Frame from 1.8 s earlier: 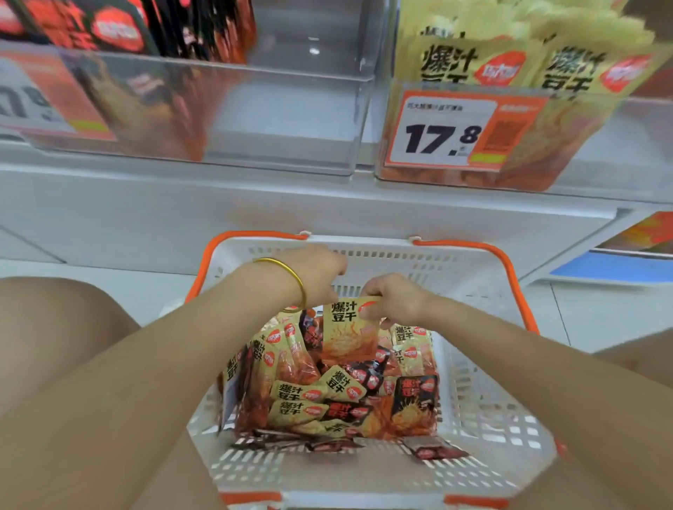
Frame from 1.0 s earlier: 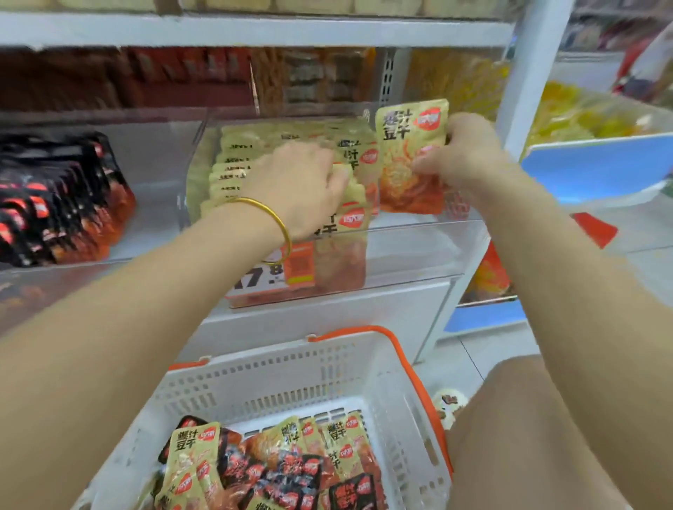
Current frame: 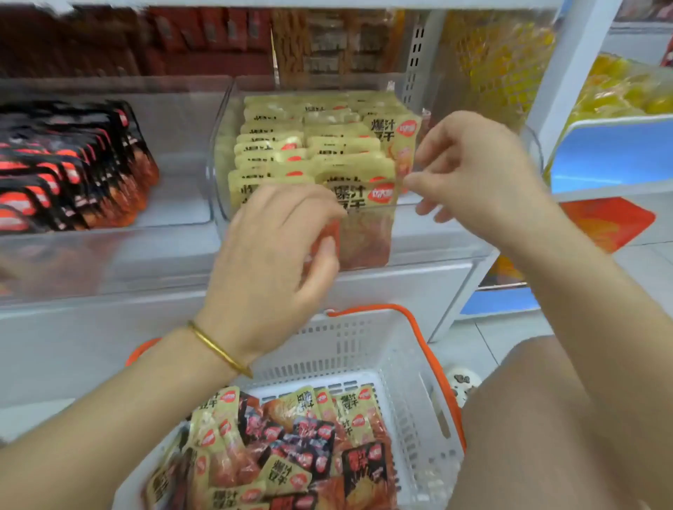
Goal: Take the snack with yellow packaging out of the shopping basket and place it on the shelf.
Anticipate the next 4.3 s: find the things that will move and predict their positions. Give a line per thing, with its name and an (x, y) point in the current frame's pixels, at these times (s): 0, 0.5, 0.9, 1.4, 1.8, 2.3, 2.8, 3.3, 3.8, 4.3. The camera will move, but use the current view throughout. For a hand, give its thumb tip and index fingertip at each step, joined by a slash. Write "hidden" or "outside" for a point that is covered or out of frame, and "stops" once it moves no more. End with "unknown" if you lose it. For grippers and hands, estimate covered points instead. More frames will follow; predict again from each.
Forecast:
yellow dried tofu snack packet: (282, 476) (282, 476) (285, 421) (337, 317) (448, 117) (394, 141) (398, 132) (398, 132) (398, 132) hidden
yellow dried tofu snack packet: (236, 496) (236, 496) (236, 496) (236, 496) (236, 496) (236, 496) (236, 496) (231, 499) (271, 412) (421, 182)
left hand: (332, 220)/(342, 199) (240, 390)/(247, 377) (272, 410)/(271, 390) (323, 304)/(318, 311) (374, 128)/(357, 123) (373, 148)/(366, 124) (298, 299)/(306, 292) (231, 382)/(237, 374) (282, 379)/(269, 378) (316, 123)/(316, 110)
right hand: (402, 172)/(422, 154) (285, 462)/(297, 459) (287, 400)/(297, 388) (336, 341)/(326, 318) (432, 145)/(442, 124) (380, 177)/(399, 168) (325, 276)/(340, 264) (248, 492)/(264, 486) (285, 379)/(291, 376) (425, 195)/(405, 182)

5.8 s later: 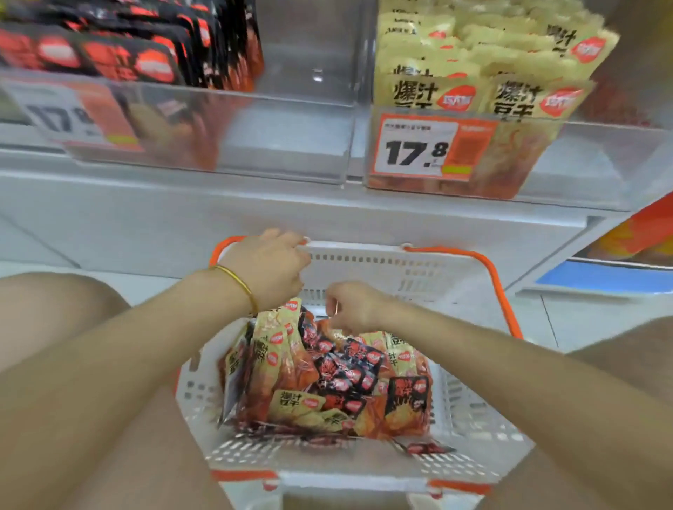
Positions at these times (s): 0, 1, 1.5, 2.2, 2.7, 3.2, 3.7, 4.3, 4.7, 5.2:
yellow dried tofu snack packet: (336, 331) (419, 267) (575, 76) (544, 77) (571, 53) (571, 53) (571, 53) hidden hidden hidden
yellow dried tofu snack packet: (284, 324) (284, 324) (284, 324) (284, 324) (284, 324) (262, 322) (361, 294) (610, 55) (546, 72) (601, 52)
left hand: (303, 271)/(306, 254) (416, 211)/(419, 195) (562, 46)/(531, 37) (562, 43)/(532, 34) (319, 261)/(327, 262) (273, 245)/(283, 235) (355, 247)/(357, 238) (556, 46)/(518, 44) (552, 48)/(528, 37) (350, 263)/(348, 261)
right hand: (331, 317)/(336, 319) (421, 270)/(413, 246) (563, 77)/(585, 68) (537, 91)/(576, 72) (356, 307)/(364, 305) (266, 322)/(277, 327) (374, 286)/(375, 281) (587, 69)/(603, 50) (519, 98)/(551, 85) (388, 243)/(396, 241)

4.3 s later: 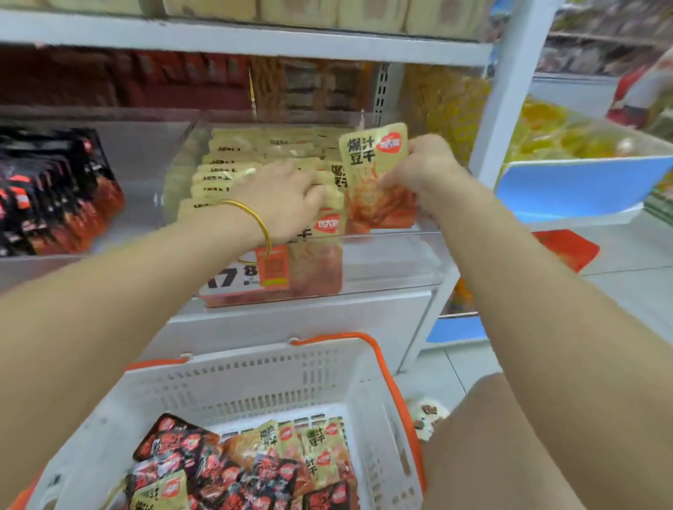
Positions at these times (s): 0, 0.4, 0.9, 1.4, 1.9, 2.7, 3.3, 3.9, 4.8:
yellow dried tofu snack packet: (376, 179) (352, 187) (335, 192) (335, 192) (335, 192) hidden hidden hidden hidden
yellow dried tofu snack packet: (161, 494) (161, 494) (161, 494) outside (278, 366) (355, 194) stops
yellow dried tofu snack packet: outside outside outside outside outside outside outside outside (339, 276)
left hand: (323, 182)/(311, 177) (322, 183)/(317, 172) (190, 386)/(201, 379) (147, 409)/(163, 393) (277, 339)/(263, 334) (319, 186)/(313, 173) (203, 424)/(213, 407) (191, 446)/(189, 437) (275, 229)/(279, 232)
right hand: (368, 187)/(379, 173) (340, 206)/(366, 192) (226, 358)/(233, 354) (174, 483)/(176, 487) (279, 362)/(272, 337) (353, 206)/(376, 185) (237, 413)/(237, 411) outside (337, 276)/(331, 261)

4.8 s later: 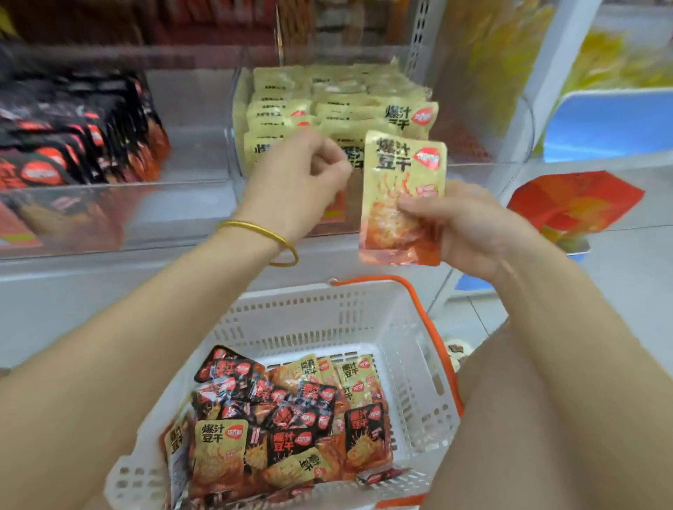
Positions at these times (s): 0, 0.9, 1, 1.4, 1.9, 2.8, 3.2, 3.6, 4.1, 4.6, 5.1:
yellow dried tofu snack packet: (402, 200) (403, 135) (404, 134) (412, 129) (412, 129) (412, 129) hidden hidden hidden hidden hidden
yellow dried tofu snack packet: (302, 467) (302, 467) (302, 467) (302, 467) (301, 459) (366, 220) (430, 119) (408, 136) (415, 122) stops
yellow dried tofu snack packet: (296, 373) (296, 373) (296, 373) (296, 373) (296, 373) (296, 373) (296, 373) (296, 373) (296, 373) (296, 373) (291, 359)
left hand: (343, 153)/(347, 156) (384, 115)/(371, 111) (388, 112)/(370, 115) (301, 309)/(301, 303) (269, 374)/(265, 373) (351, 196)/(336, 216) (390, 112)/(373, 102) (390, 115)/(376, 114) (321, 249)/(333, 245) (266, 340)/(269, 335) (262, 349)/(264, 340)
right hand: (401, 199)/(396, 184) (393, 155)/(420, 138) (397, 152)/(424, 133) (328, 272)/(335, 273) (320, 424)/(317, 434) (361, 225)/(354, 220) (418, 126)/(434, 109) (399, 154)/(421, 141) (360, 206)/(374, 195) (317, 363)/(324, 348) (304, 349)/(309, 348)

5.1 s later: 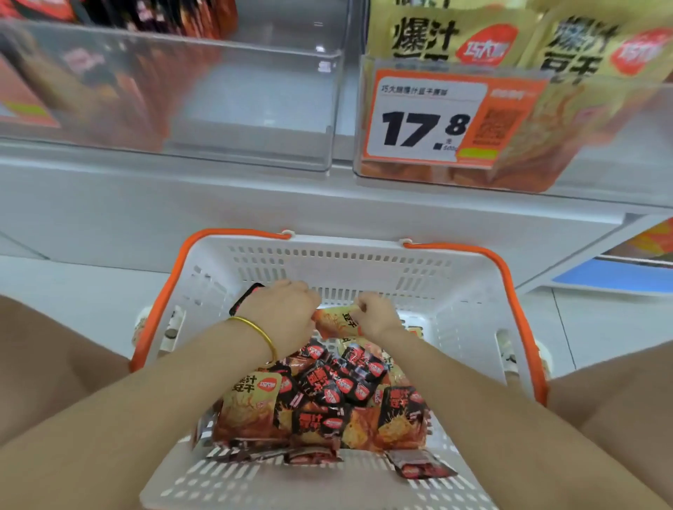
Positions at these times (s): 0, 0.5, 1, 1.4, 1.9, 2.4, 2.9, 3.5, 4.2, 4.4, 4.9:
yellow dried tofu snack packet: (339, 322) (459, 258) outside (630, 44) (666, 28) (666, 28) (666, 28) (666, 28) hidden hidden hidden
yellow dried tofu snack packet: (409, 342) (409, 342) (409, 342) (409, 342) (409, 342) (412, 345) (416, 348) (449, 300) outside (633, 53) outside
left hand: (314, 312)/(316, 300) (448, 244)/(439, 235) outside outside (574, 169)/(560, 144) (356, 313)/(358, 294) (353, 319)/(355, 308) (436, 305)/(436, 294) outside outside (550, 218)/(550, 173)
right hand: (354, 313)/(362, 315) (497, 219)/(494, 209) outside (619, 71)/outside (646, 118)/outside (407, 341)/(395, 323) (424, 342)/(424, 345) (471, 255)/(483, 253) outside (651, 60)/outside outside

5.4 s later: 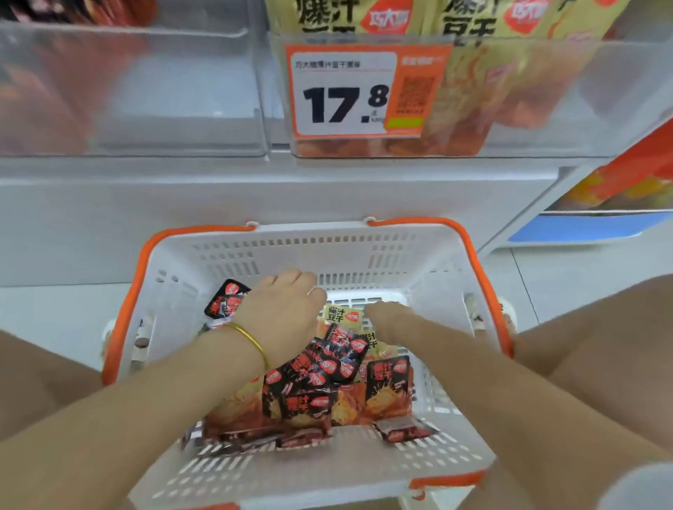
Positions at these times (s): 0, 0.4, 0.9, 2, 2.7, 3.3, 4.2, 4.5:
yellow dried tofu snack packet: (383, 345) (383, 332) (386, 266) (525, 26) (553, 35) hidden hidden hidden
yellow dried tofu snack packet: (343, 319) (343, 319) (343, 319) (343, 319) (343, 319) (335, 317) outside outside
left hand: (316, 310)/(320, 286) (314, 301)/(321, 278) (385, 236)/(365, 230) outside (297, 297)/(307, 267) (301, 295)/(306, 273) outside (512, 18)/outside
right hand: (388, 327)/(371, 316) (395, 316)/(394, 320) (398, 236)/(403, 225) (531, 44)/outside (374, 305)/(372, 300) (357, 310)/(353, 316) outside outside

